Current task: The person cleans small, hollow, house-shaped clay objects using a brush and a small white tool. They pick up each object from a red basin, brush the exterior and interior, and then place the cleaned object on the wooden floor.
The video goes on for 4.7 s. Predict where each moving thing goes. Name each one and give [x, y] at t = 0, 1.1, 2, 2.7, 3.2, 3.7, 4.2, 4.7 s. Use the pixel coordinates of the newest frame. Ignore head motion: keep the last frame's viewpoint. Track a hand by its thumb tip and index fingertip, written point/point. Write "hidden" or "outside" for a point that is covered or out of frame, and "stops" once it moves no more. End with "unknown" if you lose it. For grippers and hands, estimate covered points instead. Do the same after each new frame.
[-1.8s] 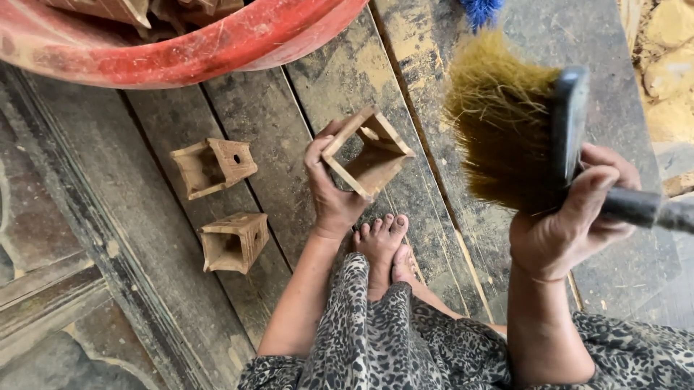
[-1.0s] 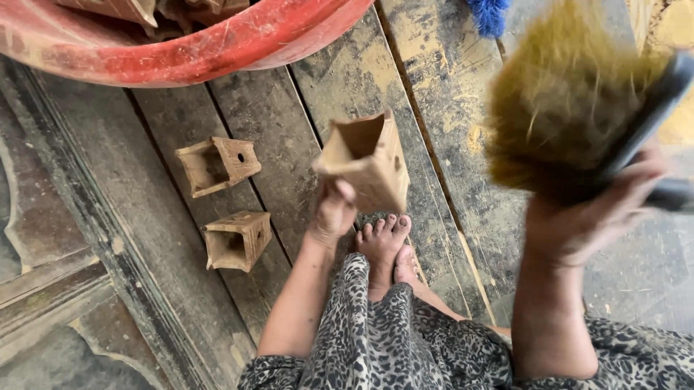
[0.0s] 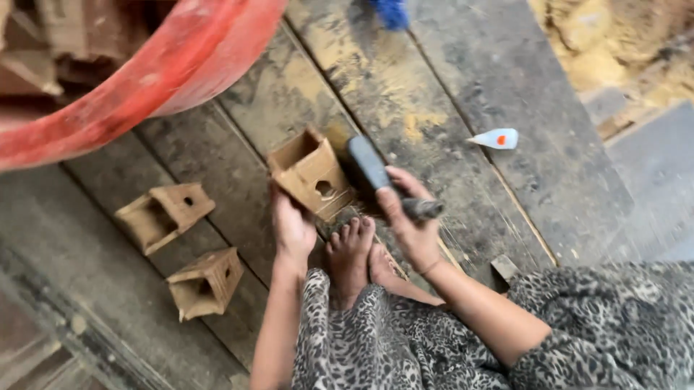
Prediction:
hand brush with black handle and yellow bristles: [372, 173] [364, 171] [466, 125] [381, 184] [468, 117] [472, 124] [450, 132] [460, 130]
hollow house-shaped clay piece: [311, 173] [295, 166] [282, 167] [314, 170] [163, 228] [91, 243] [96, 252] [96, 252]
left hand: [301, 178]/[302, 163] [267, 180]/[293, 159] [306, 189]/[260, 164] [339, 200]/[276, 165] [225, 223]/[85, 237] [119, 237]/[61, 262] [165, 275]/[164, 235] [106, 285]/[116, 260]
right hand: [383, 188]/[389, 168] [381, 191]/[383, 172] [491, 132]/[496, 125] [426, 153]/[426, 172] [493, 119]/[496, 122] [491, 127]/[504, 117] [474, 129]/[482, 135] [482, 127]/[486, 128]

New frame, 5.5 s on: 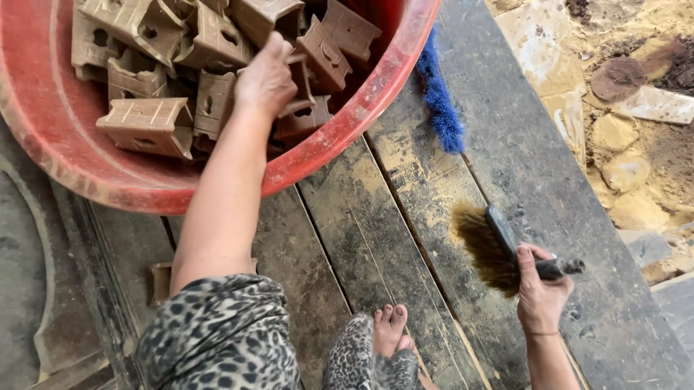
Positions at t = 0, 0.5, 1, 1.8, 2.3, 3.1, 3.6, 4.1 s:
hand brush with black handle and yellow bristles: [502, 246] [529, 266] [497, 281] [444, 265] [443, 269] [455, 264] [420, 242] [441, 238]
hollow house-shaped clay piece: [293, 85] [231, 181] [382, 280] [362, 248] [357, 239] stops
left hand: [272, 102]/[255, 92] [236, 194]/[172, 224] [339, 275]/[364, 263] [335, 227]/[354, 215] [328, 239]/[341, 227] [365, 266]/[353, 246] [355, 258]/[351, 240] [339, 261]/[346, 240]
right hand: [523, 251]/[523, 248] [557, 264]/[550, 262] [527, 291]/[531, 282] [451, 277]/[459, 263] [455, 282]/[459, 269] [468, 272]/[475, 259] [426, 252]/[433, 243] [458, 247]/[462, 239]

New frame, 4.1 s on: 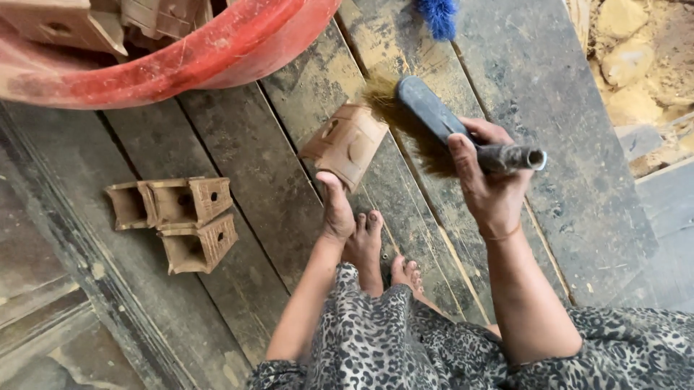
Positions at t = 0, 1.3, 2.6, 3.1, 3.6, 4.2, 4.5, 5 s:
hand brush with black handle and yellow bristles: [436, 125] [418, 140] [444, 142] [440, 137] [433, 155] [433, 157] [439, 153] [424, 146]
hollow house-shaped clay piece: [345, 145] [352, 145] [342, 138] [348, 143] [350, 145] [343, 141] [342, 153] [357, 157]
left hand: [321, 171]/[329, 151] [322, 181]/[332, 146] [318, 170]/[316, 144] [320, 174]/[326, 144] [321, 181]/[331, 145] [332, 176]/[342, 155] [352, 175]/[362, 169] [370, 187]/[360, 181]
right hand: [455, 133]/[460, 123] [437, 156]/[439, 142] [458, 153]/[465, 150] [453, 148]/[462, 136] [451, 168]/[456, 154] [457, 173]/[464, 157] [466, 171]/[467, 154] [433, 146]/[441, 143]

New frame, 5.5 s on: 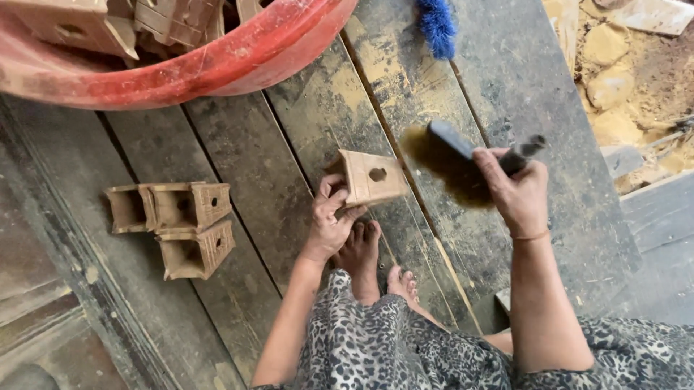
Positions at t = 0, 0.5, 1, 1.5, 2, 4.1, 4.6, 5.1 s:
hand brush with black handle and yellow bristles: [461, 157] [407, 160] [444, 153] [421, 176] [412, 174] [442, 169] [446, 166] [452, 160]
hollow house-shaped clay piece: [369, 178] [373, 187] [337, 190] [356, 176] [348, 187] [361, 167] stops
left hand: [368, 204]/[358, 201] [352, 179]/[325, 148] [311, 182]/[307, 147] [322, 165]/[328, 151] [318, 169]/[341, 156] unknown
right hand: [472, 152]/[475, 156] [420, 164]/[426, 161] [455, 161]/[463, 148] [427, 187]/[432, 175] [414, 178]/[419, 164] [463, 158]/[466, 170] [464, 158]/[464, 170] [470, 158]/[469, 167]

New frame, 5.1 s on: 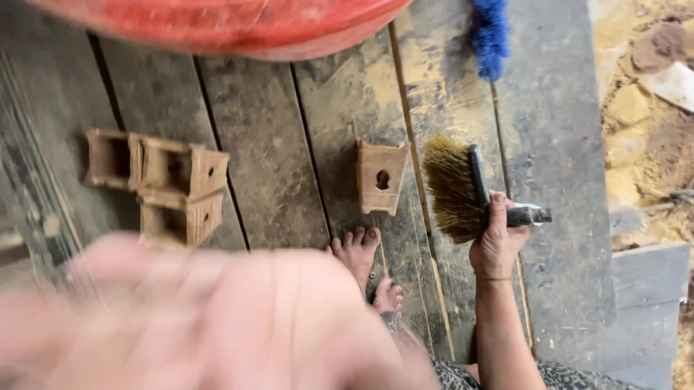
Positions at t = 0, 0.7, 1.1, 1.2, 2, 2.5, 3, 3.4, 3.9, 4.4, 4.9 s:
hand brush with black handle and yellow bristles: [474, 190] [465, 180] [495, 178] [438, 203] [470, 186] [489, 190] [445, 204] [441, 180] [457, 180] [432, 215] [540, 176]
hollow house-shaped clay piece: [382, 177] [374, 176] [384, 185] [392, 187] [379, 187] [358, 189] [365, 192] [363, 193] [363, 199] [356, 161] [391, 183]
left hand: [357, 125]/[198, 66] [394, 200]/[338, 137] [398, 211]/[350, 148] [398, 216]/[353, 151] [382, 212]/[350, 150] [342, 211]/[346, 175] [354, 182]/[363, 168] [343, 188]/[353, 164] [329, 168]/[361, 152] [321, 159]/[342, 153] [403, 214]/[360, 160]
right hand: [493, 192]/[489, 201] [476, 195]/[485, 185] [501, 190]/[511, 181] [472, 194]/[482, 186] [485, 199]/[492, 190] [508, 197]/[507, 194] [465, 220]/[472, 205] [458, 194]/[464, 183] [474, 183]/[479, 180] [477, 216]/[475, 213] [573, 191]/[556, 194]

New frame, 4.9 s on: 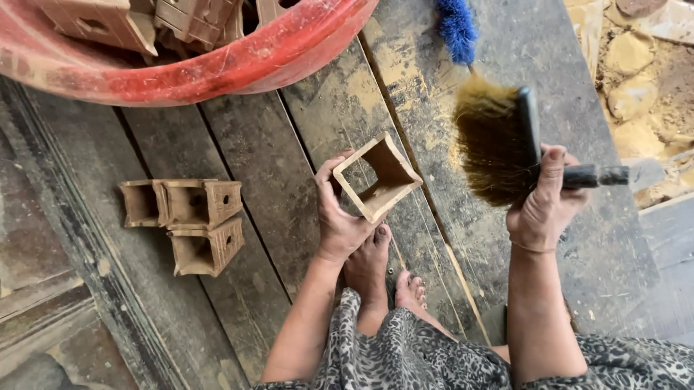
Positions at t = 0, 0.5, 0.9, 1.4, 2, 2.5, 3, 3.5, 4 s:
hand brush with black handle and yellow bristles: [520, 146] [528, 135] [521, 166] [485, 174] [486, 163] [501, 167] [524, 194] [474, 188] [442, 164]
hollow house-shaped clay piece: [376, 178] [354, 178] [301, 229] [250, 288] stops
hollow house-shaped clay piece: [95, 18] [95, 18] [95, 18] [95, 18] [95, 13] outside [361, 171] [357, 179] [349, 176]
left hand: [391, 205]/[343, 162] [371, 204]/[318, 167] [319, 246]/[260, 227] [232, 290]/[159, 305] outside outside [356, 194]/[354, 190] [347, 177]/[342, 191] [325, 173]/[333, 174]
right hand: [553, 154]/[541, 160] [552, 156]/[543, 163] [546, 169]/[548, 173] [514, 172]/[515, 175] [513, 158]/[513, 158] [530, 163]/[523, 163] [543, 201]/[550, 192] [497, 186]/[500, 182] [447, 180]/[460, 164]

